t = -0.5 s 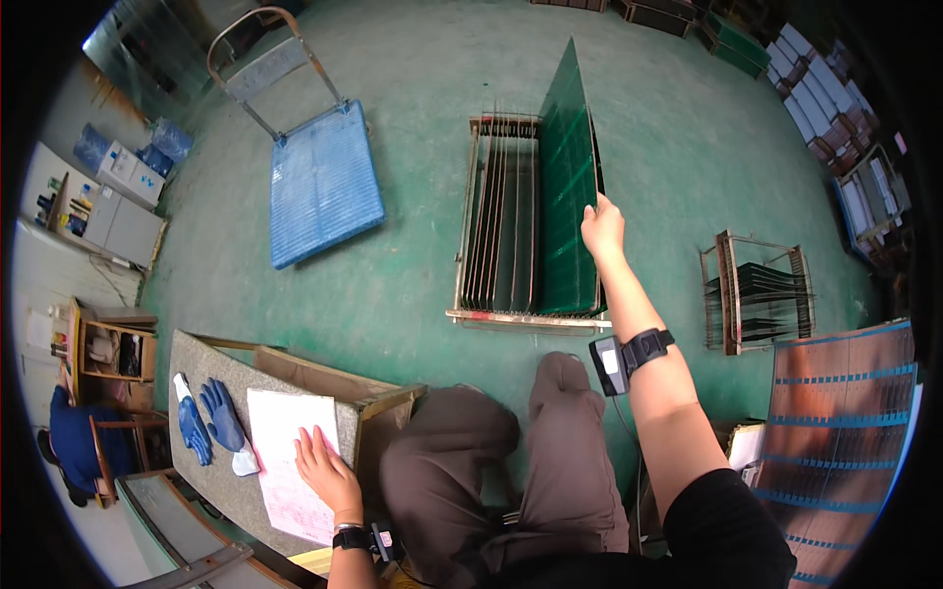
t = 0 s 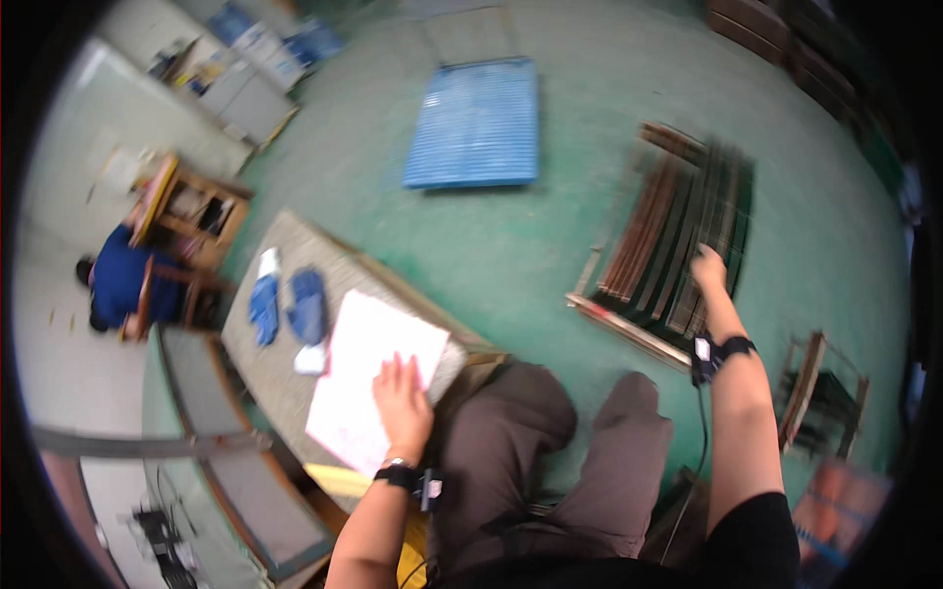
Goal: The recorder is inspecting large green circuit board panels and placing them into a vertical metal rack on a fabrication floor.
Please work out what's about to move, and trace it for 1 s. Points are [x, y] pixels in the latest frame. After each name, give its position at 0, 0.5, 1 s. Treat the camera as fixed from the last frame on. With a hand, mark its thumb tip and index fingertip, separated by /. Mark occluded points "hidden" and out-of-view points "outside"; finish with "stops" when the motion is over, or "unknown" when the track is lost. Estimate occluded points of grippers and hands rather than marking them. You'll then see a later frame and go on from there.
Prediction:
large green circuit board panel: [707, 236] [670, 244] [670, 244]
pink paper document in plastic sleeve: [376, 380] [374, 382] [389, 404]
left hand: [416, 391]/[413, 359] [445, 386]/[433, 355] [426, 445]/[442, 439]
right hand: [700, 258]/[702, 241] [692, 373]/[691, 357] [697, 423]/[697, 407]

